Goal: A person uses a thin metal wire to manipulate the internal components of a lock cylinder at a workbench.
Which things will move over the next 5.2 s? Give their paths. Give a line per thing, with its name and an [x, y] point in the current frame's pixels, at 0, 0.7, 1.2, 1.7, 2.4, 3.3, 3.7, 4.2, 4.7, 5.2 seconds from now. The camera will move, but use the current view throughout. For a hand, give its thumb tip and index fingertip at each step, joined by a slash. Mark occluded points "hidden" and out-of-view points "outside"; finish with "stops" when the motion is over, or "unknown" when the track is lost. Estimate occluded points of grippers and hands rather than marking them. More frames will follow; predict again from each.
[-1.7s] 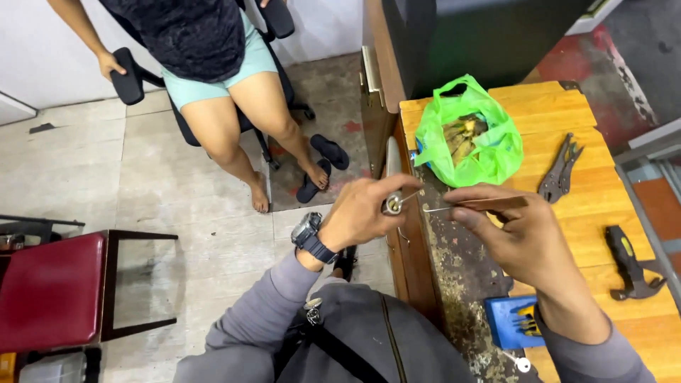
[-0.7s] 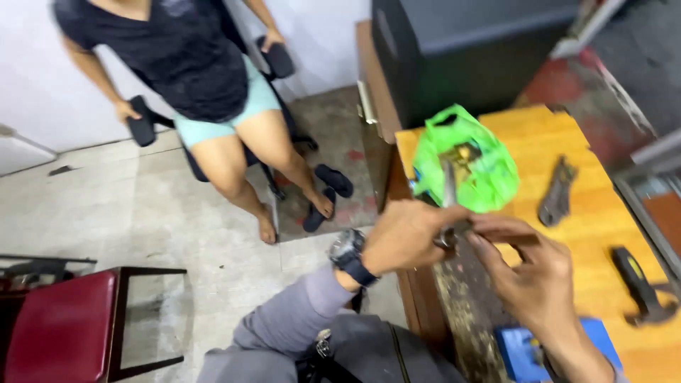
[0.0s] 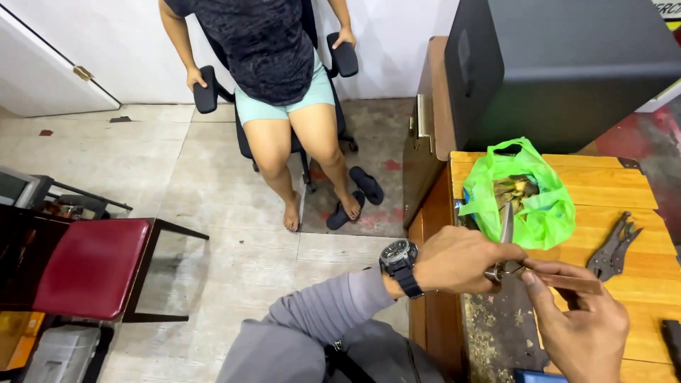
thin metal lock pick with flat brown handle: [557, 281] [549, 289] [561, 283] [555, 286] [555, 297] [558, 294] [551, 297] [557, 282] [567, 286] [552, 286]
right hand: [528, 277]/[540, 277] [528, 284]/[524, 279] [526, 275]/[540, 267] [524, 278]/[538, 274] [539, 284]/[532, 281] [526, 281]/[538, 276] [531, 280]/[529, 279] [522, 280]/[531, 270] [531, 277]/[545, 273] [520, 278]/[535, 273]

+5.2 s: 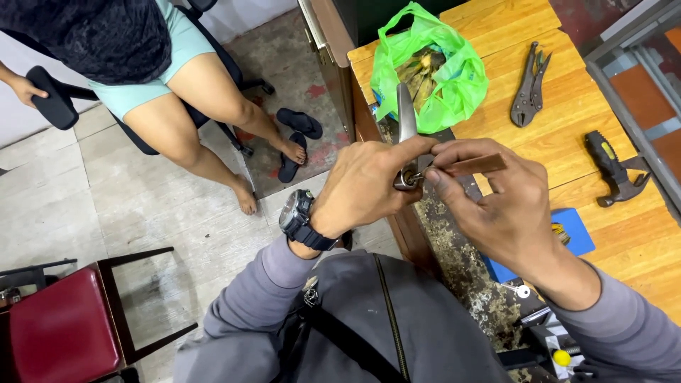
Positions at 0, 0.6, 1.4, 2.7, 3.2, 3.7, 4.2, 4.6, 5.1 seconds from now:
thin metal lock pick with flat brown handle: [462, 167] [464, 172] [461, 181] [457, 182] [459, 177] [463, 162] [482, 161] [472, 168] [474, 172]
right hand: [431, 172]/[442, 161] [433, 171]/[446, 160] [437, 180]/[431, 176] [434, 170]/[429, 173] [435, 166]/[426, 168] [430, 173]/[436, 161] [442, 166]/[465, 154] [436, 172]/[456, 158] [438, 170]/[458, 160]

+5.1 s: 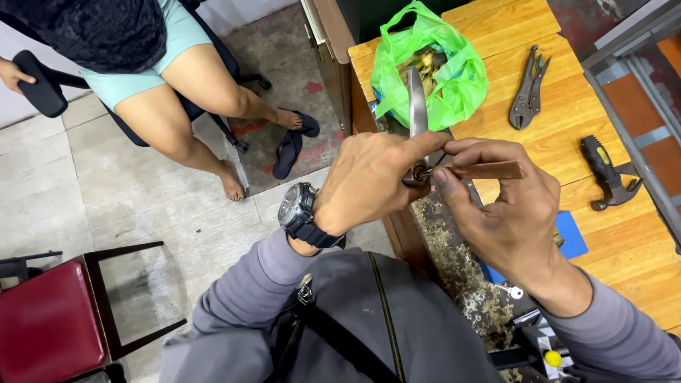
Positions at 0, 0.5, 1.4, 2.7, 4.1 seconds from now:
silver lever door handle with lock cylinder: [418, 131] [417, 129] [424, 129] [367, 204] [367, 239]
thin metal lock pick with flat brown handle: [477, 171] [472, 177] [472, 165] [420, 161] hidden
left hand: [426, 176]/[442, 143] [425, 173]/[443, 136] [424, 177]/[444, 140] [378, 235]/[389, 204] [375, 252]/[387, 230]
right hand: [440, 168]/[461, 158] [441, 169]/[450, 162] [439, 170]/[451, 158] [410, 169]/[415, 170] [521, 202]/[524, 224]

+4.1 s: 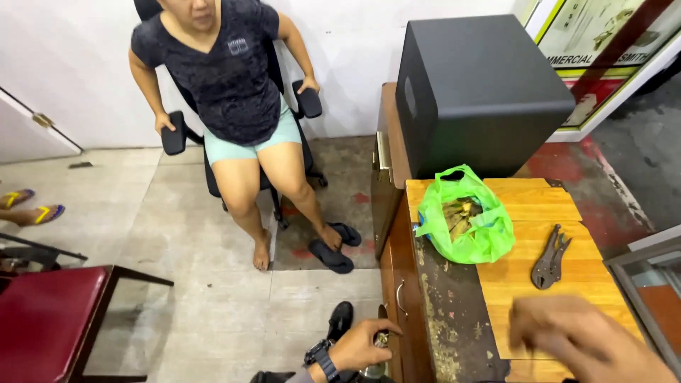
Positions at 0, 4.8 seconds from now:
silver lever door handle with lock cylinder: [381, 337] [389, 326]
left hand: [385, 352]/[402, 336] [401, 343]/[410, 327]

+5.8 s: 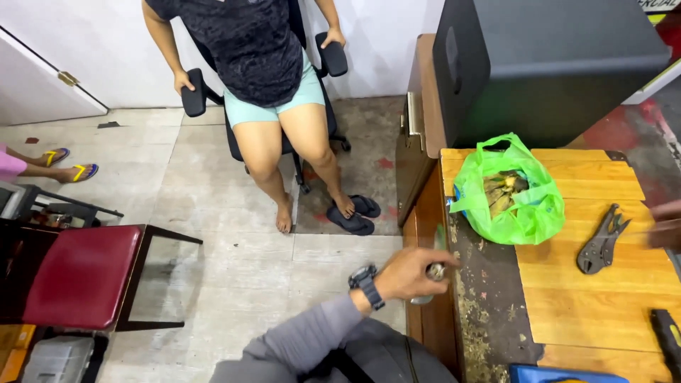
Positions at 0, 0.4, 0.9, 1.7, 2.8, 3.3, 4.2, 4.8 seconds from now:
silver lever door handle with lock cylinder: [437, 266] [488, 231] [524, 237] [533, 247] [531, 247] [534, 249] stops
thin metal lock pick with flat brown handle: hidden [601, 279] [597, 294] [599, 307] [585, 313] [592, 310] [596, 305] [586, 311]
left hand: [448, 283]/[460, 267] [489, 267]/[513, 241] [512, 282]/[550, 256] [520, 289]/[555, 269] [516, 293]/[550, 267] [516, 295]/[557, 271] [519, 288]/[559, 270] [514, 286]/[557, 270]
right hand: [620, 239]/[622, 219] [561, 267]/[557, 265] [560, 281]/[575, 282] [558, 287]/[582, 288] [559, 299]/[568, 292] [562, 297]/[580, 290] [551, 286]/[578, 284] [544, 290]/[572, 287]

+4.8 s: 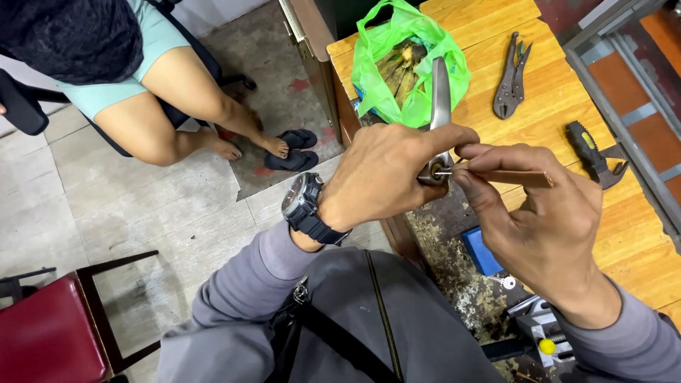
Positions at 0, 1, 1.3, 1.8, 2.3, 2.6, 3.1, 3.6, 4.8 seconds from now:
silver lever door handle with lock cylinder: [441, 124] [442, 129] [445, 129] [444, 128] [439, 136] [435, 142] stops
thin metal lock pick with flat brown handle: [500, 178] [502, 177] [507, 181] [507, 180] [487, 186] [483, 182] [484, 184] [487, 183] [492, 185]
left hand: [434, 176]/[467, 141] [441, 181]/[468, 149] [437, 181]/[471, 146] [434, 179]/[471, 149] [443, 190]/[465, 151] stops
right hand: [456, 172]/[480, 158] [457, 181]/[474, 165] [461, 173]/[484, 160] [462, 171]/[486, 163] [459, 183]/[464, 175] [453, 182]/[469, 171] [451, 180]/[469, 170] [452, 181]/[469, 170] [457, 179]/[475, 172]

